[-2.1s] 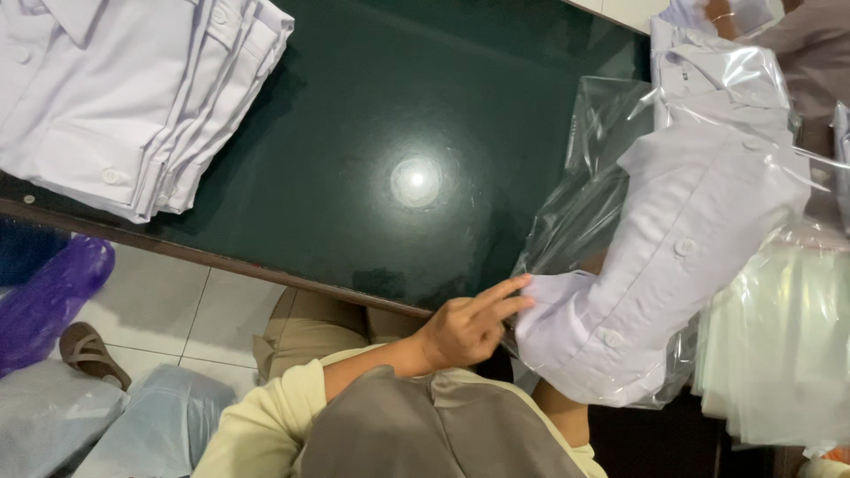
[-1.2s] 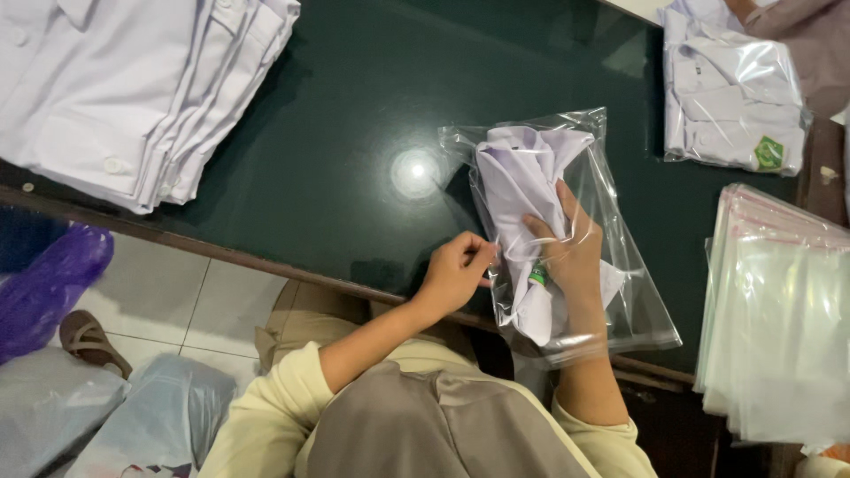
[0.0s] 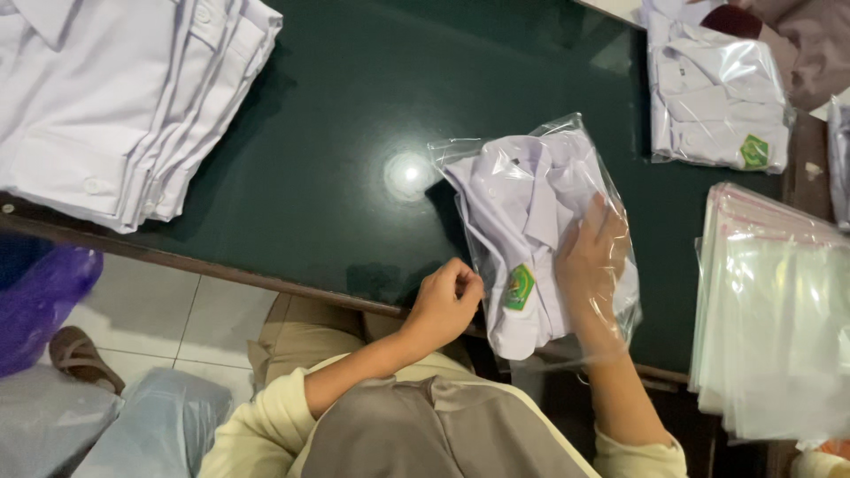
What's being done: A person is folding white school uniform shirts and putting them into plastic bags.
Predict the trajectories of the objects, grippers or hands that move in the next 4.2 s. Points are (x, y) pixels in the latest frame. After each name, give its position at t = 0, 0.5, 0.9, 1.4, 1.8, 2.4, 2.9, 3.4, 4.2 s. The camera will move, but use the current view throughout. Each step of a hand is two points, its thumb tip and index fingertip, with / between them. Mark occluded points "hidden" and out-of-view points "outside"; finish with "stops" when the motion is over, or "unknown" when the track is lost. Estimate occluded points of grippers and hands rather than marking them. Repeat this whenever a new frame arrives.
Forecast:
folded white uniform shirt: (538, 239) (535, 238) (528, 233) (523, 248) (521, 238) (527, 168) (504, 172) (518, 168) (546, 161)
clear plastic bag: (542, 242) (538, 238) (530, 236) (526, 250) (523, 240) (526, 170) (504, 172) (518, 168) (546, 161)
left hand: (481, 286)/(475, 297) (477, 278)/(466, 276) (485, 292)/(456, 271) (475, 296)/(454, 270) (504, 307)/(484, 303) (581, 312)/(602, 238) (511, 290)/(537, 239) (512, 263)/(551, 258) (549, 273)/(582, 258)
right hand: (577, 230)/(601, 201) (484, 275)/(498, 214) (476, 261)/(472, 219) (500, 337)/(502, 271) (482, 350)/(493, 285) (572, 266)/(555, 247) (580, 280)/(604, 262) (574, 280)/(579, 288) (598, 268)/(595, 243)

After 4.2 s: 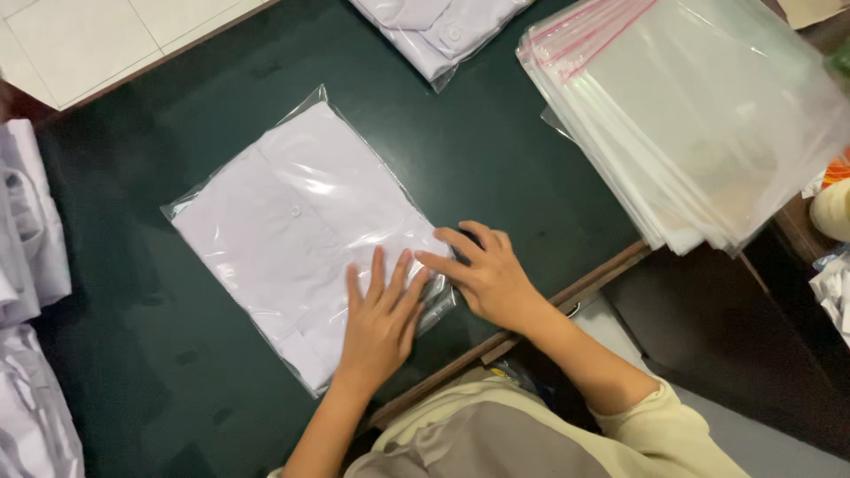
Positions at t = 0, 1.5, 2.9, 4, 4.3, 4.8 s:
folded white uniform shirt: (312, 239) (300, 251) (294, 293) (289, 294) (291, 287) (303, 265)
clear plastic bag: (312, 239) (304, 260) (299, 298) (290, 296) (291, 287) (302, 264)
left hand: (418, 311)/(428, 278) (355, 364)/(362, 329) (396, 376)/(403, 355) (318, 436)/(318, 428) (305, 412)/(303, 424) (313, 419)/(304, 400)
right hand: (445, 279)/(424, 260) (401, 327)/(373, 297) (449, 352)/(448, 352) (450, 315)/(458, 318) (434, 298)/(438, 302) (435, 299)/(436, 283)

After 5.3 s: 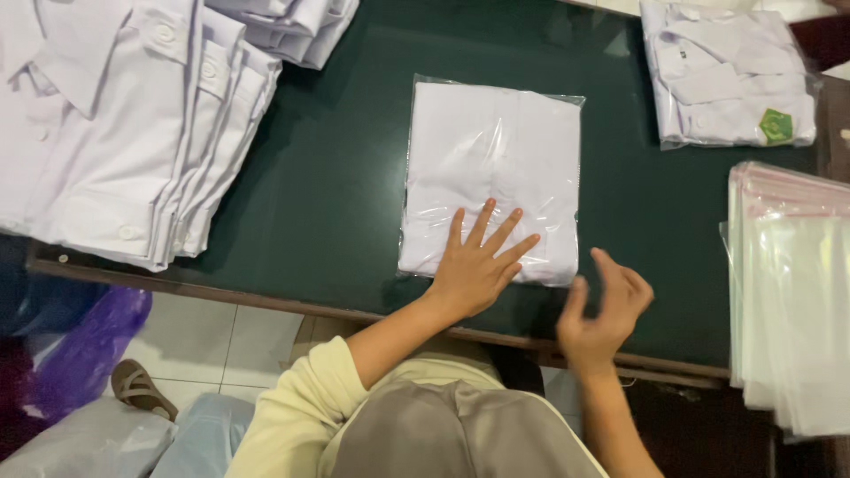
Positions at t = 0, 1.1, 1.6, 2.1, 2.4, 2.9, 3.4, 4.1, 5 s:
folded white uniform shirt: (493, 182) (485, 233) (481, 248) (478, 257) (490, 275) (549, 217) (645, 139) (736, 64) (706, 84)
clear plastic bag: (493, 181) (485, 232) (482, 247) (479, 255) (490, 273) (549, 217) (645, 139) (736, 64) (706, 84)
left hand: (523, 274)/(540, 244) (425, 315)/(443, 301) (398, 309)/(443, 333) (387, 347)/(436, 331) (404, 348)/(430, 317) (357, 184)/(376, 199) (345, 213)/(339, 234) (346, 210)/(338, 230) (351, 203)/(348, 219)
right hand: (573, 289)/(584, 265) (548, 335)/(536, 299) (552, 348)/(537, 349) (559, 347)/(539, 342) (611, 380)/(571, 350) (705, 193)/(701, 181) unknown

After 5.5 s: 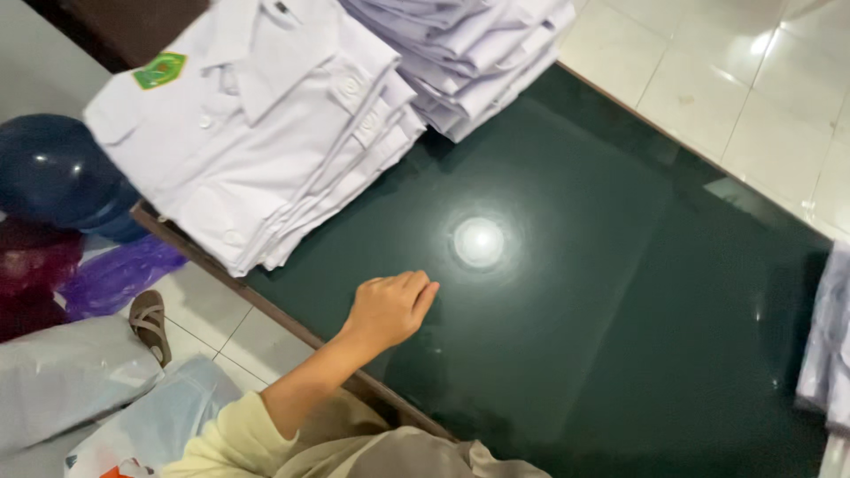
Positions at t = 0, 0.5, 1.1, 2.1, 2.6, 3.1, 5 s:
short stack of folded white shirts: (252, 126) (252, 126) (263, 126) (232, 150) (285, 163) stops
tall stack of folded white shirts: (465, 53) (465, 53) (465, 53) (465, 53) (465, 53) outside outside
left hand: (434, 295)/(417, 305) (152, 242)/(143, 241) (186, 193)/(192, 221) (172, 241)/(167, 253) (110, 28)/outside outside unknown

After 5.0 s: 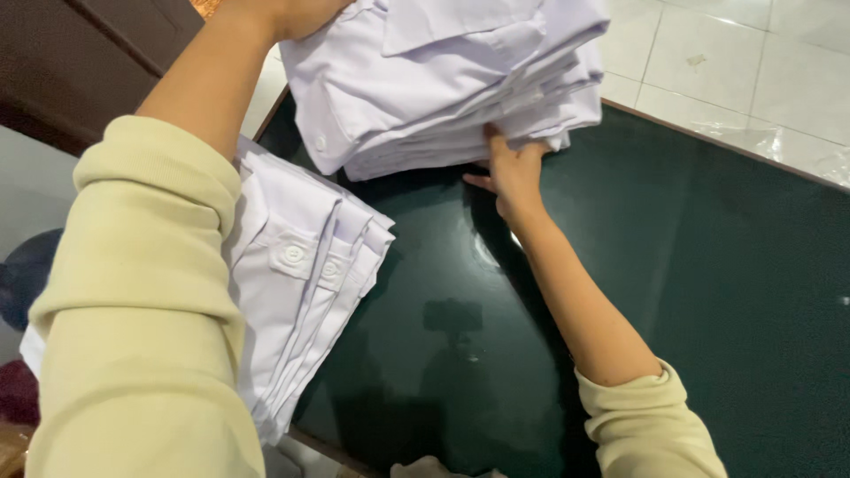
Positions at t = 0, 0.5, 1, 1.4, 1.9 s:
tall stack of folded white shirts: (438, 73) (440, 78) (432, 73) (409, 86) (397, 89)
right hand: (492, 130)/(521, 141) (461, 130)/(537, 117) (473, 110)/(529, 72) (464, 116)/(497, 74) (418, 140)/(464, 86)

